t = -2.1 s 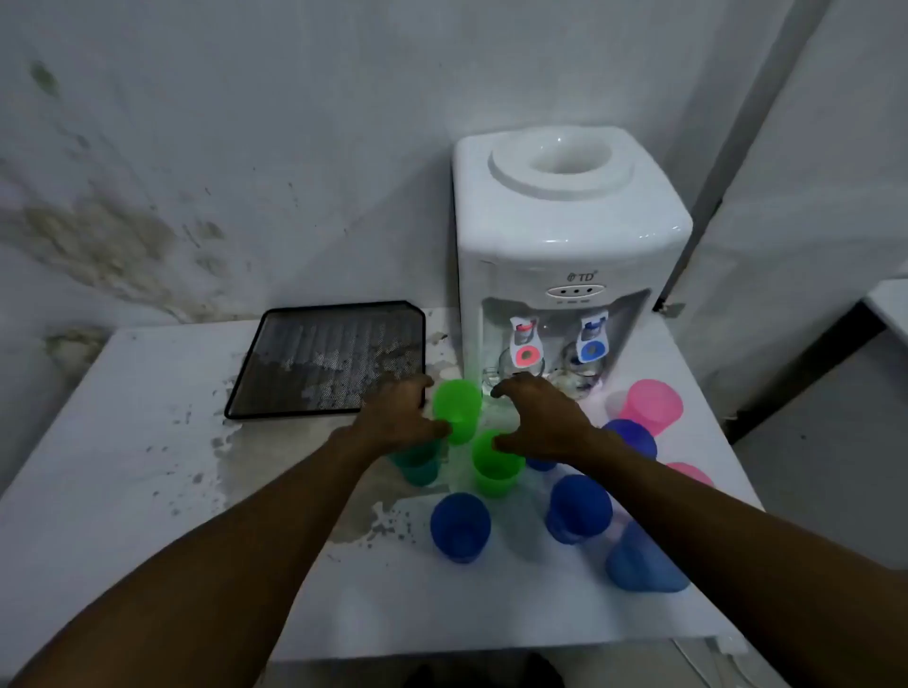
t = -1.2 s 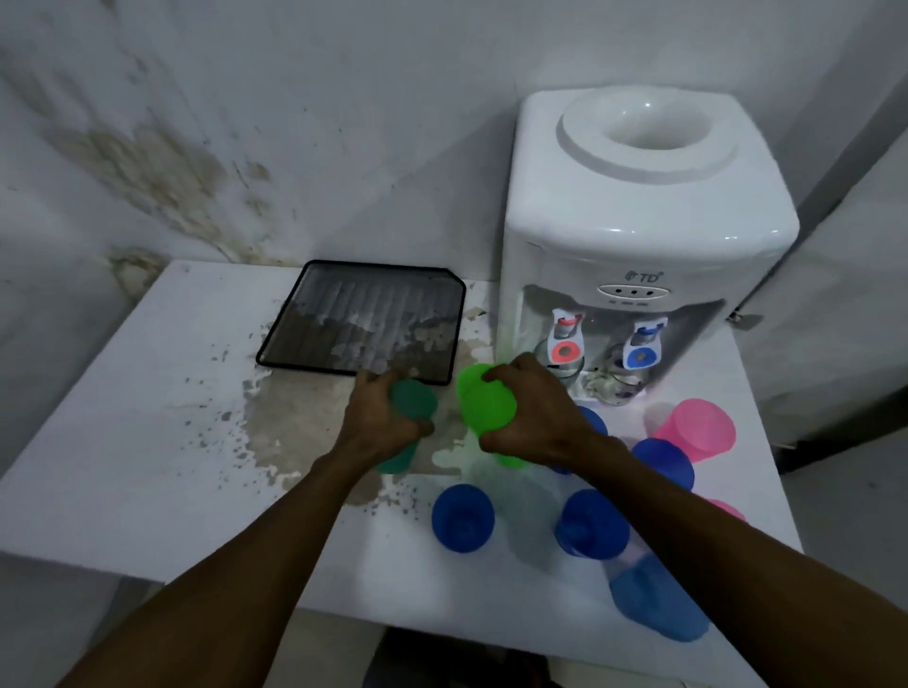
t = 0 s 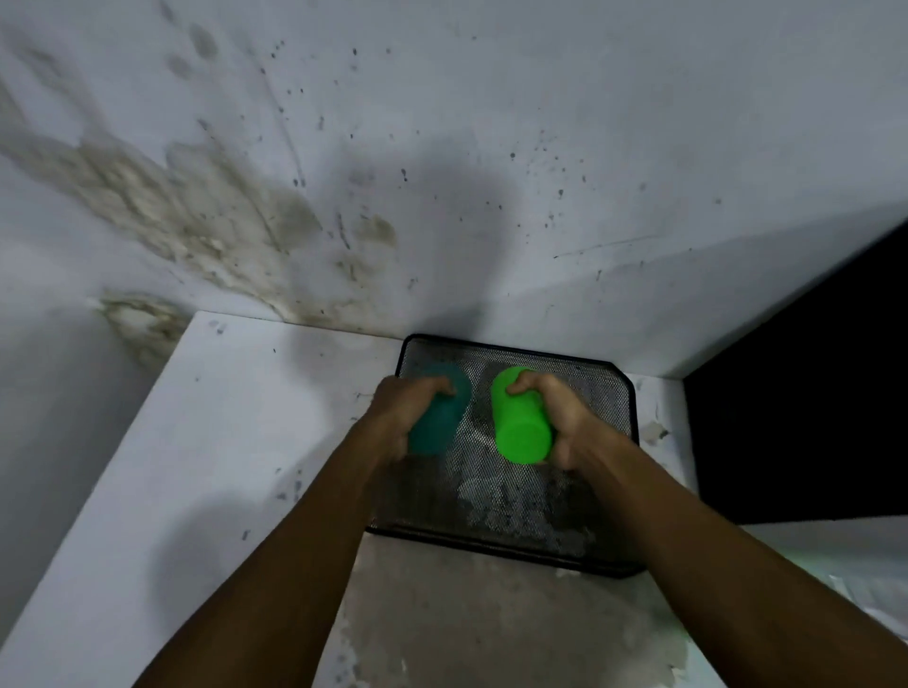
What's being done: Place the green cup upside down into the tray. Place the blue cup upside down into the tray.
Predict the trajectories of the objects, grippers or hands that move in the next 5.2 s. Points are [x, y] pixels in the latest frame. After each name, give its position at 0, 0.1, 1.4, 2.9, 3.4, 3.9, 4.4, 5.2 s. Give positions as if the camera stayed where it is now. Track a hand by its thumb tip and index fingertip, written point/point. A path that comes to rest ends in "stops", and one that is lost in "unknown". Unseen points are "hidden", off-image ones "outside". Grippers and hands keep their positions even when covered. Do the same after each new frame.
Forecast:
dark teal plastic cup: [440, 409] [444, 389] [446, 353] [438, 358] stops
bright green plastic cup: [519, 416] [520, 412] [492, 364] stops
bright green plastic cup: [732, 616] [732, 616] [732, 616] [732, 616] [749, 618] [610, 540] [482, 462] [431, 408]
blue plastic cup: hidden hidden hidden outside outside outside [602, 487] [498, 424]
left hand: [456, 387]/[434, 391] [462, 381]/[424, 369] [464, 391]/[422, 305] outside outside/[740, 598] [668, 552]/[596, 502] [508, 474]/[473, 455] [457, 434]/[417, 385]
right hand: [508, 393]/[500, 401] [494, 390]/[501, 400] [471, 403]/[507, 331] outside outside outside/[814, 659] [597, 473]/[597, 466] [489, 445]/[520, 386]

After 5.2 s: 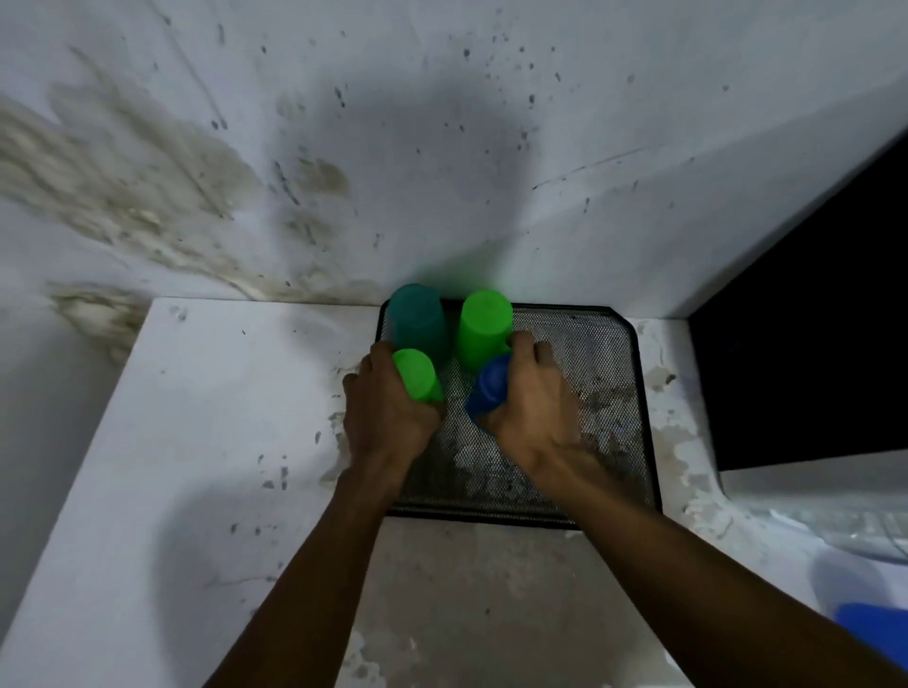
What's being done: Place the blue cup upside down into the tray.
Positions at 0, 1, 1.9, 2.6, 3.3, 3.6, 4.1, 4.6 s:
blue plastic cup: [872, 628] [872, 628] [890, 620] [647, 604] [411, 520] [411, 463] [413, 443] [411, 443]
blue plastic cup: outside outside outside outside [546, 505] [523, 459] [502, 450] [488, 450]
left hand: [445, 402]/[397, 354] [546, 514]/[491, 468] outside [737, 636]/[659, 582] [447, 541]/[420, 511] [434, 484]/[366, 450] [443, 484]/[388, 430] [441, 485]/[386, 428]
right hand: [481, 411]/[509, 343] [640, 558]/[657, 495] outside outside/[874, 636] [527, 518]/[537, 509] [514, 495]/[559, 442] [487, 491]/[516, 425] [470, 493]/[501, 426]

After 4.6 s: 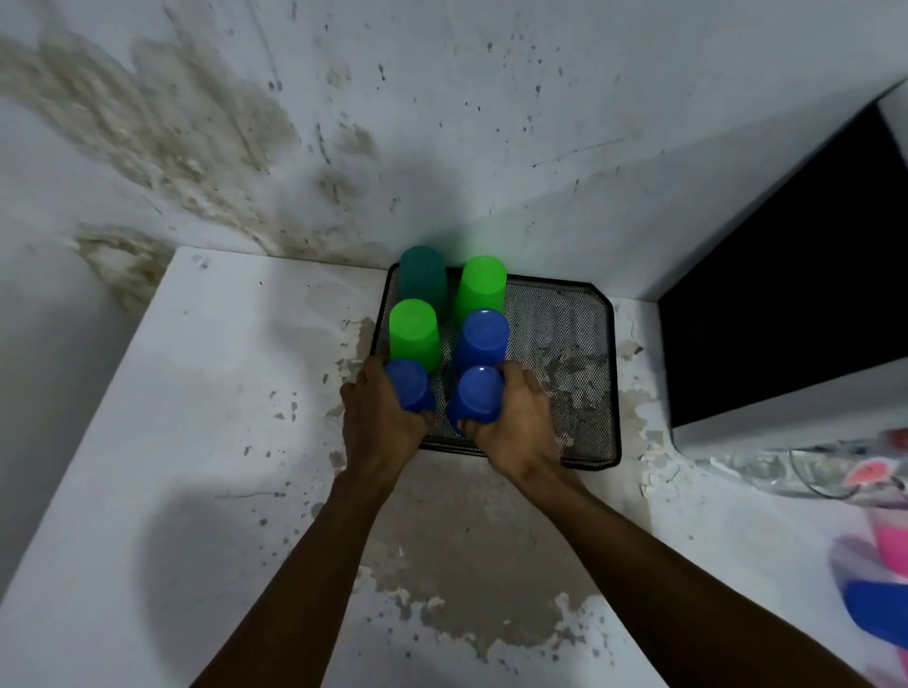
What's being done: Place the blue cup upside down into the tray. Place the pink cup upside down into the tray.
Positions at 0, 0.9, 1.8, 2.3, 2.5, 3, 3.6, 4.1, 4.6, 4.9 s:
blue plastic cup: [410, 386] [392, 393] stops
dark blue plastic cup: [877, 610] [877, 610] [888, 590] [882, 586] [822, 582] [636, 519] [576, 320] [558, 305] stops
light blue plastic cup: outside outside outside outside outside [775, 643] [627, 403] [608, 316] [583, 306] [576, 301]
left hand: [435, 416]/[391, 366] [689, 557]/[672, 494] outside outside outside/[884, 576] [726, 542]/[654, 518] [595, 344]/[561, 296] [549, 317]/[552, 268] [532, 304]/[541, 262] [534, 301]/[545, 261]
right hand: [461, 423]/[490, 371] [725, 608]/[737, 558] outside outside outside [866, 654]/[880, 576] [650, 377]/[623, 385] [619, 332]/[641, 300] [589, 321]/[596, 271] [591, 319]/[590, 262]

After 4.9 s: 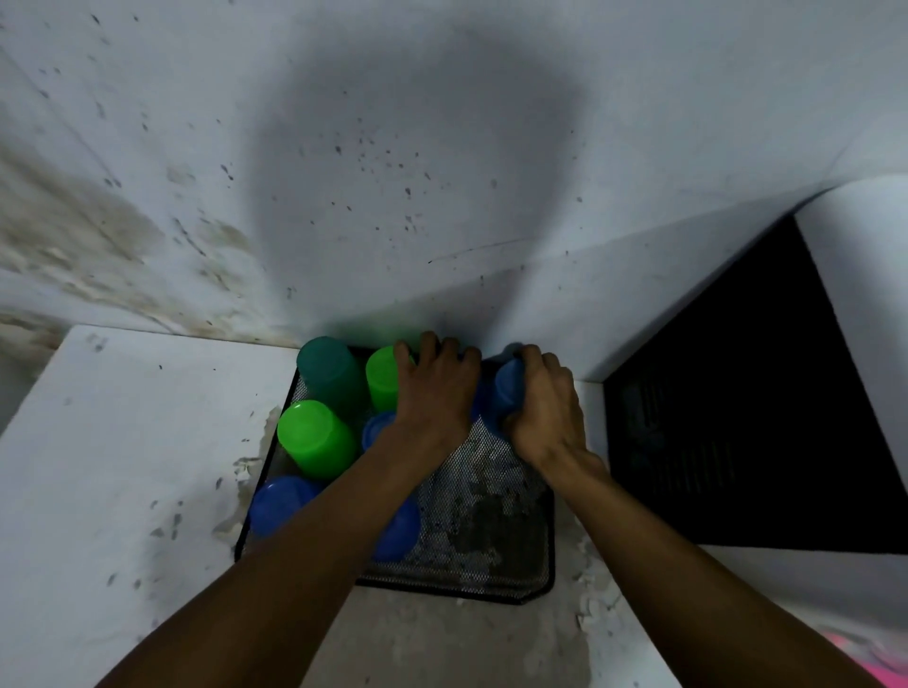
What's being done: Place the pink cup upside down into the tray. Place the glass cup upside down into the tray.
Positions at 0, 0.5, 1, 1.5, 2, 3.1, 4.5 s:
pink plastic cup: [872, 667] [872, 667] [872, 667] [872, 667] outside [487, 609] [472, 460]
pink plastic cup: outside outside outside outside outside outside [516, 457]
left hand: [450, 398]/[466, 350] [489, 428]/[477, 320] [619, 658]/[627, 627] outside outside [529, 622]/[494, 596] [461, 476]/[462, 415]
right hand: [517, 416]/[515, 352] [517, 459]/[568, 375] outside/[694, 676] outside outside outside/[653, 647] [520, 493]/[541, 411]

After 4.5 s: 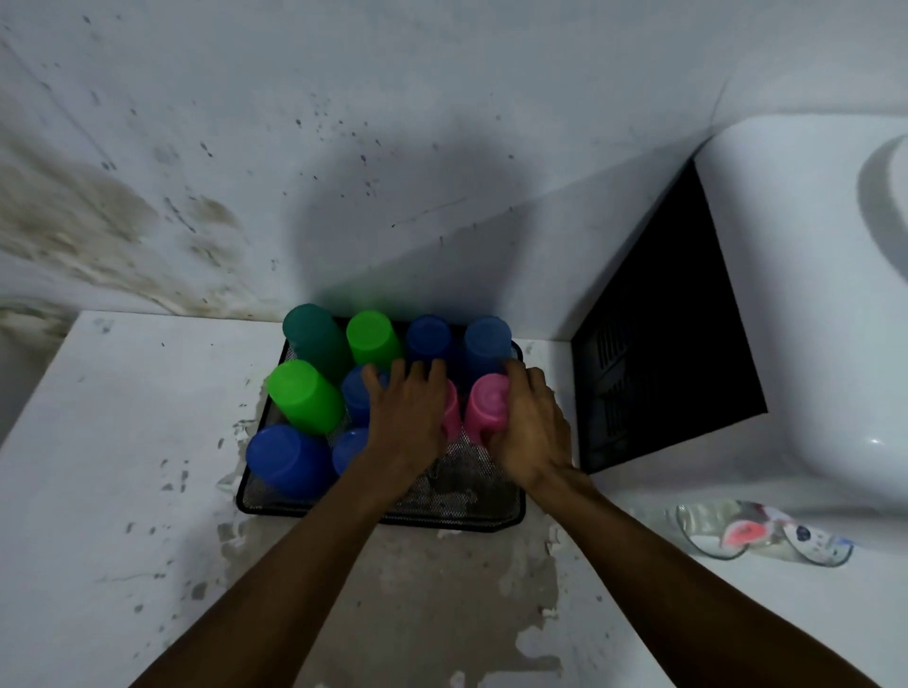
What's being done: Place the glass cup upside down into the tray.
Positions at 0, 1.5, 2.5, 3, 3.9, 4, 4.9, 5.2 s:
clear glass cup: [712, 529] [709, 537] [612, 606] [468, 563] [451, 475] [451, 474] [432, 471] [429, 471]
patterned glass mug with handle: [812, 543] [806, 550] [729, 621] [571, 557] [524, 481] [523, 481] [495, 487] [487, 481]
left hand: [435, 422]/[434, 367] [738, 584]/[668, 488] [673, 639]/[597, 595] [508, 554]/[465, 536] [492, 493]/[426, 457] [489, 488]/[430, 461] [452, 498]/[409, 438] [447, 499]/[408, 439]
right hand: [487, 434]/[504, 360] [776, 565]/[836, 529] [691, 660]/[729, 595] [551, 557]/[579, 524] [519, 484]/[553, 462] [518, 480]/[552, 465] [499, 448]/[528, 469] [474, 438]/[498, 462]

